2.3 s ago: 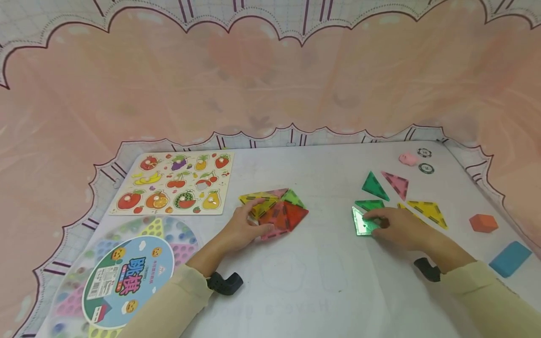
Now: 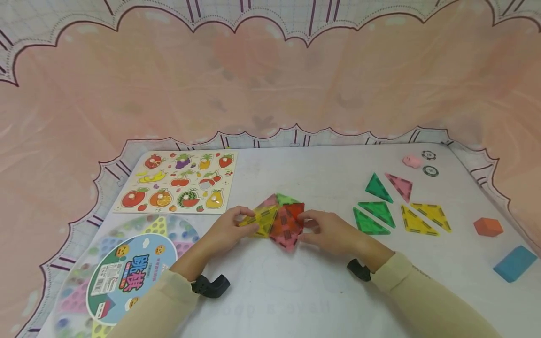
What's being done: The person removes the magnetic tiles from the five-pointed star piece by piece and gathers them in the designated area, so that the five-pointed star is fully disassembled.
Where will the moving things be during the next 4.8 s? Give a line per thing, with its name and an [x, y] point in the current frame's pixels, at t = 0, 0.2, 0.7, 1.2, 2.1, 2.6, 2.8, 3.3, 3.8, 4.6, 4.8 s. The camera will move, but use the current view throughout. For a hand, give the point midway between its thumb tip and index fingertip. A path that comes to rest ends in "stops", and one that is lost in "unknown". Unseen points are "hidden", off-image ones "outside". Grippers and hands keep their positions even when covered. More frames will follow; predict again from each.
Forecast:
pink right triangle tile: [287, 224] [287, 225] [285, 224] [285, 224] [284, 222] [286, 223] [287, 223] [287, 222] [308, 219] [334, 181] [335, 178]
left hand: [252, 221] [251, 224] [252, 222] [257, 220] [264, 218] [272, 225] stops
right hand: [291, 229] [288, 228] [284, 229] [285, 228] [285, 225] [285, 224] [285, 224] [285, 225] [306, 222] [330, 180] [332, 178]

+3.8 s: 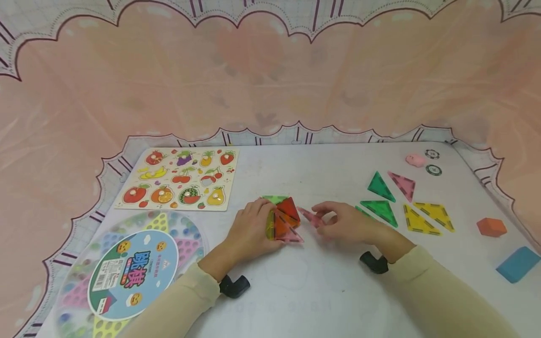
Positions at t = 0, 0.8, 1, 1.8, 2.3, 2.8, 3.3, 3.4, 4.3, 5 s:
magnetic tile star assembly: [282, 218] [282, 218] [282, 218] [282, 218] [275, 217] [273, 219] [272, 216] [272, 213] [273, 207] [274, 208]
pink right triangle tile: [310, 218] [336, 180] [337, 177] [345, 178] stops
pink right triangle tile: [290, 236] [290, 236] [290, 236] [290, 236] [289, 234] [286, 233] [286, 229] [285, 224] [284, 219] [286, 225]
left hand: [275, 225] [275, 224] [275, 225] [275, 224] [265, 222] [251, 229] [253, 226] [254, 223] [255, 215] [256, 215]
right hand: [308, 221] [332, 179] [335, 177] [308, 213] [285, 241] [285, 237] [286, 231] [286, 226] [284, 222] [287, 230]

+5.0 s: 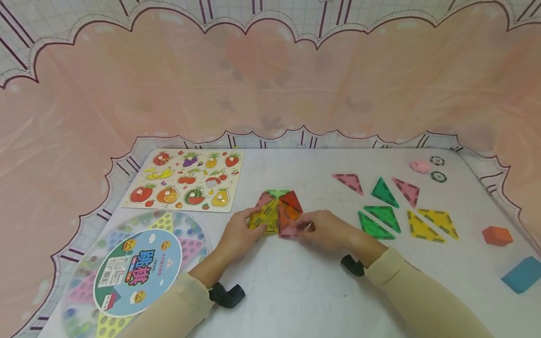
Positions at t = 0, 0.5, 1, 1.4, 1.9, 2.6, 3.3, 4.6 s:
magnetic tile star assembly: [277, 210] [278, 211] [277, 210] [278, 210] [277, 210] [277, 209] [278, 213] [282, 223]
pink right triangle tile: [289, 227] [322, 211] [331, 194] [333, 195] [330, 194] [334, 188] [339, 193] [339, 193]
yellow triangle tile: [269, 222] [270, 222] [270, 222] [269, 223] [269, 222] [268, 222] [274, 226] [291, 230]
yellow triangle tile: [260, 216] [260, 216] [260, 217] [259, 217] [259, 217] [258, 216] [264, 222] [285, 241]
left hand: [259, 216] [260, 216] [260, 217] [259, 217] [260, 217] [259, 217] [260, 220] [276, 218]
right hand: [290, 233] [323, 215] [338, 193] [338, 191] [322, 193] [323, 188] [291, 227] [291, 236]

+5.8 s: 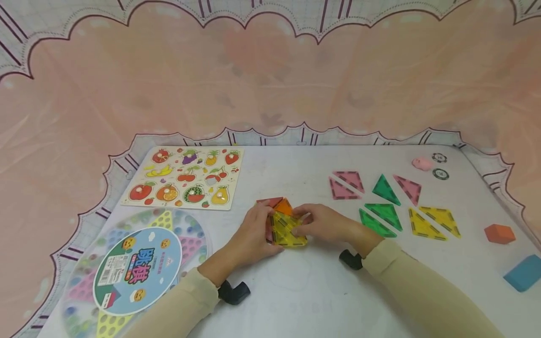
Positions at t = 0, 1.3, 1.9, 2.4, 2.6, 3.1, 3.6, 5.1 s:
yellow triangle tile: [290, 225] [326, 221] [335, 215] stops
yellow triangle tile: [287, 238] [286, 236] [286, 237] [286, 237] [286, 237] [286, 236] [285, 236] [326, 236]
right hand: [285, 223] [319, 223] [330, 216] [335, 211] [334, 211] [327, 210] [286, 241] [327, 241]

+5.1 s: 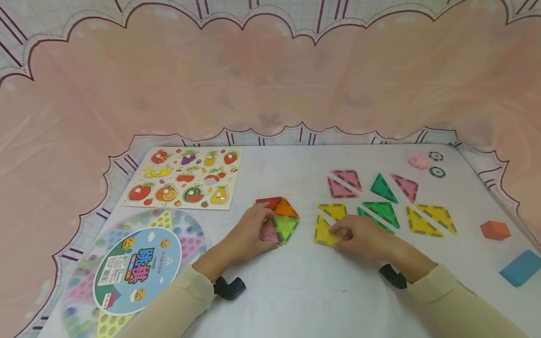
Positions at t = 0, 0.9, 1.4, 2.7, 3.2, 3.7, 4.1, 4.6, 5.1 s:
magnetic tile star assembly: [278, 219] [276, 219] [272, 224] [267, 231] [262, 239] [260, 240] [260, 244] [260, 244] hidden
yellow triangle tile: [325, 234] [322, 229] [321, 229] [317, 227] stops
small pink triangle tile: [270, 233] [271, 236] [269, 244] [273, 248] [279, 251] [278, 244] [280, 238] [285, 233] [289, 219]
light green triangle tile: [287, 227] [286, 229] [283, 233] [279, 230] [277, 229] [272, 225] [269, 225] [268, 224] hidden
left hand: [271, 231] [270, 233] [265, 240] [261, 239] [250, 262] [253, 239] [258, 241] [259, 242] unknown
right hand: [326, 239] [324, 232] [320, 235] [313, 231] [285, 253] [276, 247] [276, 238] [279, 229] [283, 217]

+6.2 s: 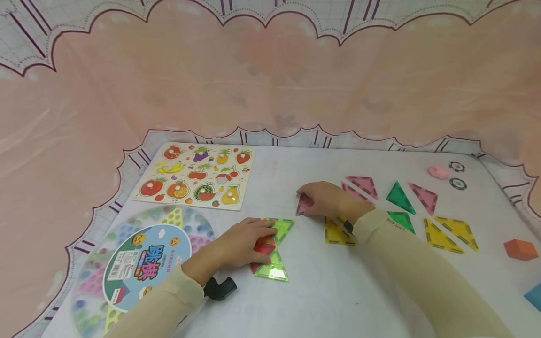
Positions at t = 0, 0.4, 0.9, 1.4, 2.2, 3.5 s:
small pink triangle tile: [304, 204] [315, 190] [319, 187] stops
right hand: [294, 201] [307, 188] [313, 183] [290, 215] [277, 225] [273, 218]

